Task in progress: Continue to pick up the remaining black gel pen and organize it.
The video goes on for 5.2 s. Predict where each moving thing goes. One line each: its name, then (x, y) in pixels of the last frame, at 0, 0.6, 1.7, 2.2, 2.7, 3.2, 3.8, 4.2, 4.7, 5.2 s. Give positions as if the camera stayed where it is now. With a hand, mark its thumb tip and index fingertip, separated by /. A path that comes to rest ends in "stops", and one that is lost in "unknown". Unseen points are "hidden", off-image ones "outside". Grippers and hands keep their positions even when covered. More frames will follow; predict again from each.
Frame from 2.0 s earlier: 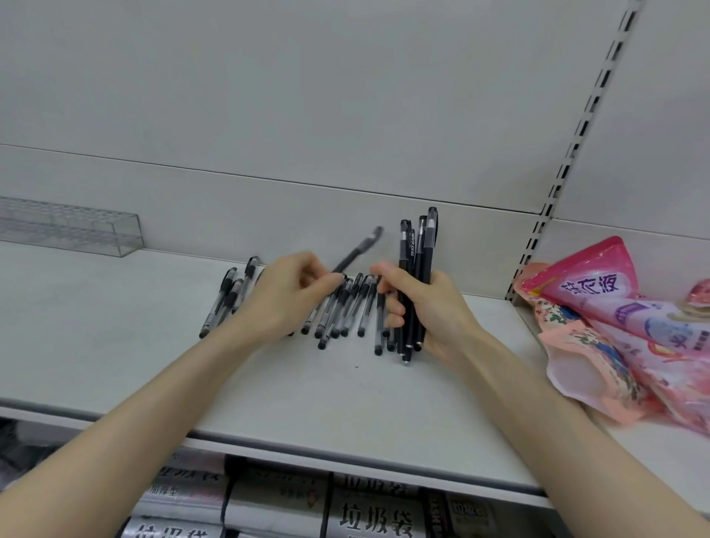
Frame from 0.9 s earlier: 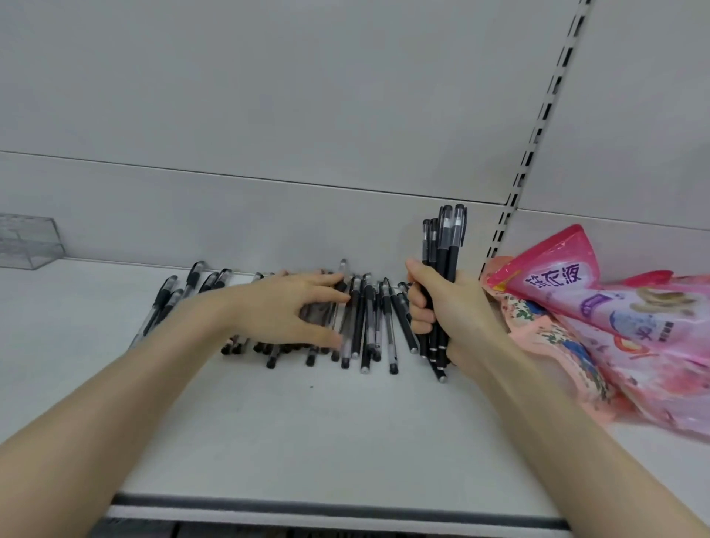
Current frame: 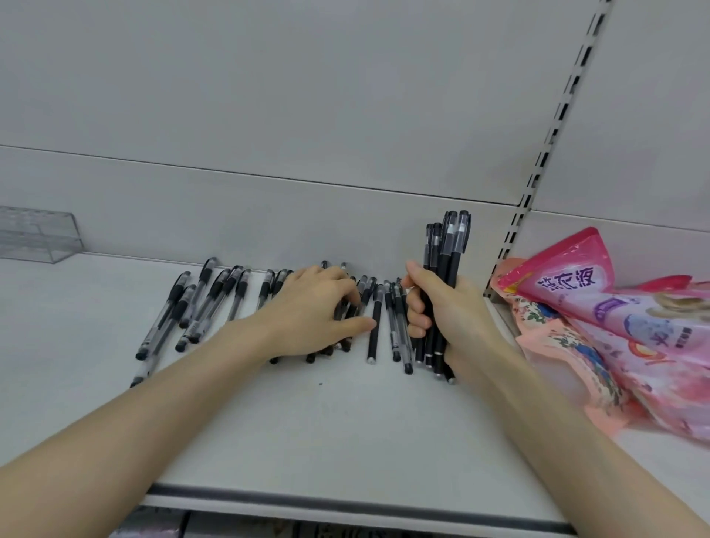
bunch of solid black gel pens: (442, 293) (435, 296) (478, 285) (497, 287) (498, 288) (488, 296) (460, 304) (479, 296) (502, 288) (532, 283)
few solid black gel pens: hidden hidden hidden hidden hidden (399, 323) (385, 287) (429, 306) (463, 308) hidden
left hand: (378, 318)/(360, 301) (364, 310)/(340, 319) (419, 317)/(422, 319) (436, 326)/(388, 320) (419, 321)/(379, 324) (426, 320)/(382, 321) (397, 290)/(380, 315) (465, 324)/(433, 359) (470, 337)/(461, 371) (464, 335)/(466, 334)
right hand: (405, 262)/(404, 285) (398, 271)/(396, 291) (442, 254)/(449, 276) (451, 259)/(466, 286) (450, 259)/(471, 285) (446, 269)/(460, 292) (411, 275)/(426, 296) (426, 269)/(453, 301) (451, 267)/(466, 283) (490, 261)/(499, 278)

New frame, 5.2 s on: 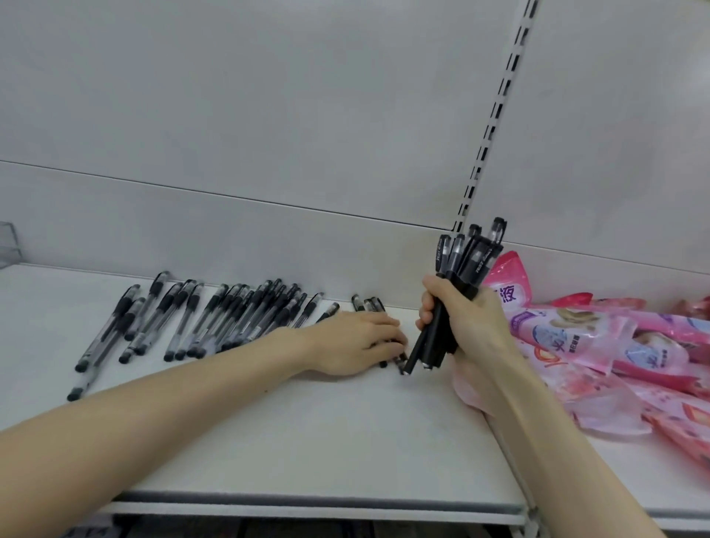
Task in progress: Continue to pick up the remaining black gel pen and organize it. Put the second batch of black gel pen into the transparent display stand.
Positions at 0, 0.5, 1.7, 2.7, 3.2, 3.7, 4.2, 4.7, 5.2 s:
bunch of solid black gel pens: (453, 297) (384, 307) (349, 306) (280, 292) (306, 287) (273, 294) (158, 325) outside outside
left hand: (402, 344)/(406, 344) (327, 334)/(311, 326) (272, 346)/(282, 307) (209, 356)/(239, 311) (232, 352)/(263, 322) (217, 261)/(244, 265) (202, 290)/(202, 240) outside unknown
right hand: (421, 278)/(425, 293) (347, 289)/(355, 295) (313, 286)/(328, 289) (244, 269)/(258, 272) (270, 266)/(282, 269) (230, 282)/(243, 286) (103, 356)/(112, 359) outside unknown

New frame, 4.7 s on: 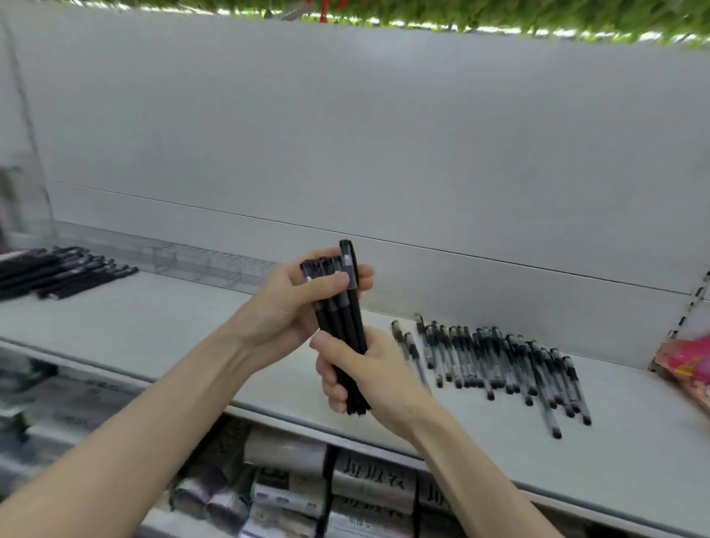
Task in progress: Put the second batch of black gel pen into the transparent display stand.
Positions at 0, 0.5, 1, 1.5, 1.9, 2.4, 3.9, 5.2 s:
bunch of solid black gel pens: (342, 331) (1, 304) outside (17, 260) (28, 270) (21, 268) hidden hidden
left hand: (357, 283)/(358, 256) outside/(46, 258) outside (21, 224)/(34, 242) (34, 238)/(58, 244) outside/(23, 230) outside (450, 346)/(418, 322)
right hand: (309, 338)/(321, 352) outside outside (20, 237)/(36, 251) (28, 242)/(46, 260) (39, 246)/(62, 253) (12, 213)/(39, 216) (470, 337)/(471, 340)

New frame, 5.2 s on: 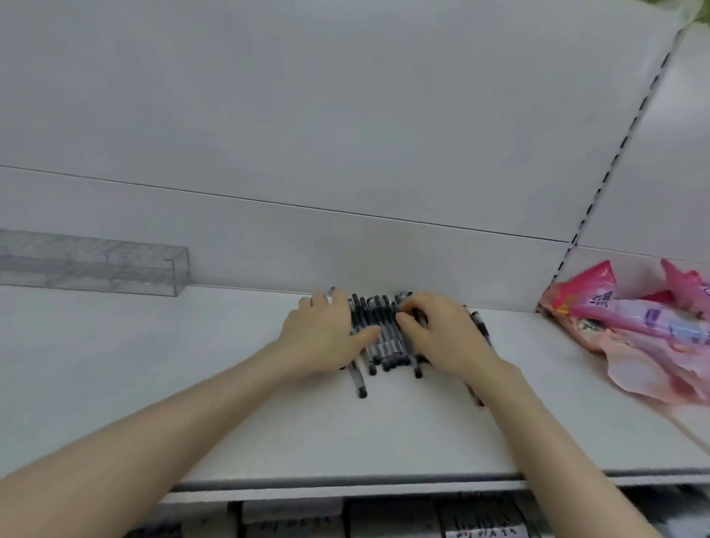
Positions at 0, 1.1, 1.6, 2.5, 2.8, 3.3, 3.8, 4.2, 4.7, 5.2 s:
bunch of clear-barrel gel pens: (349, 333) (383, 264) (390, 307) (404, 290) (297, 289) outside outside outside outside outside
left hand: (379, 326)/(340, 301) (406, 267)/(406, 263) (418, 327)/(417, 312) (427, 307)/(414, 334) (306, 310)/(306, 328) outside outside outside outside outside
right hand: (399, 312)/(398, 313) (427, 272)/(411, 259) (401, 273)/(387, 248) (392, 251)/(391, 275) (280, 242)/(275, 279) outside outside outside/(7, 286) outside/(26, 297) outside/(24, 253)

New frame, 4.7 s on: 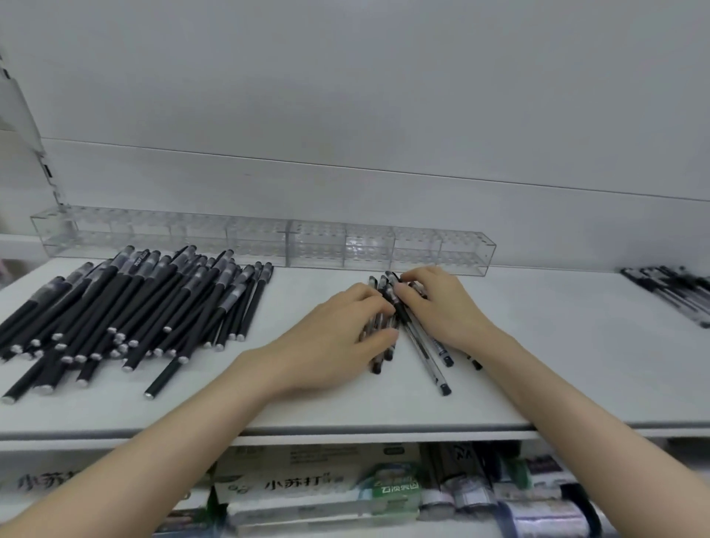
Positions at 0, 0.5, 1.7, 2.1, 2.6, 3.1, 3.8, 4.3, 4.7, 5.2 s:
bunch of clear-barrel gel pens: (406, 327) (395, 314) stops
bunch of clear-barrel gel pens: (674, 298) (674, 298) (674, 298) (685, 299) (698, 298) (692, 293) outside outside outside (613, 345)
left hand: (399, 324)/(399, 307) (436, 266)/(429, 260) outside/(668, 285) outside/(667, 274) outside outside/(702, 286) outside outside outside (631, 363)/(596, 375)
right hand: (397, 282)/(396, 280) (461, 259)/(459, 246) outside outside outside outside outside outside outside (593, 310)/(564, 265)

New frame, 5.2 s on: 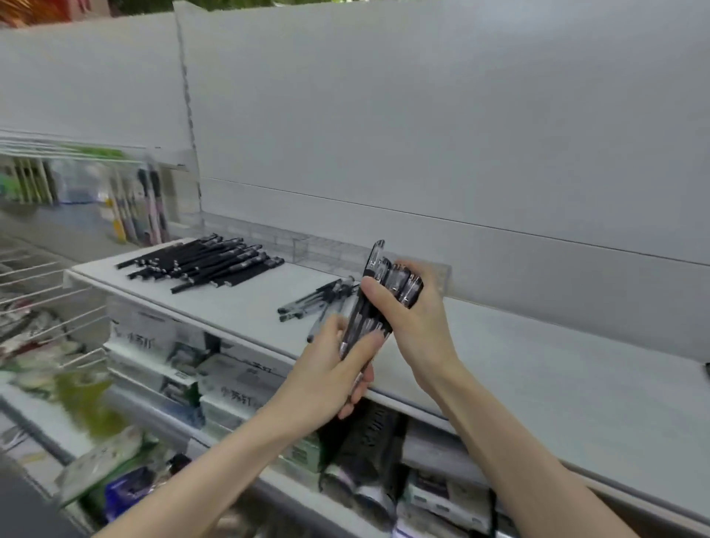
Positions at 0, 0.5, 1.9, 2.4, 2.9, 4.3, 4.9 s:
bunch of clear-barrel gel pens: (374, 311) (327, 295) (324, 307) (324, 307) hidden hidden hidden
left hand: (378, 324)/(367, 334) (323, 281)/(315, 296) (338, 234)/(344, 242) (570, 398)/(568, 413) outside outside outside
right hand: (361, 281)/(387, 261) (332, 249)/(346, 251) (385, 240)/(392, 241) (648, 421)/(634, 421) outside outside outside

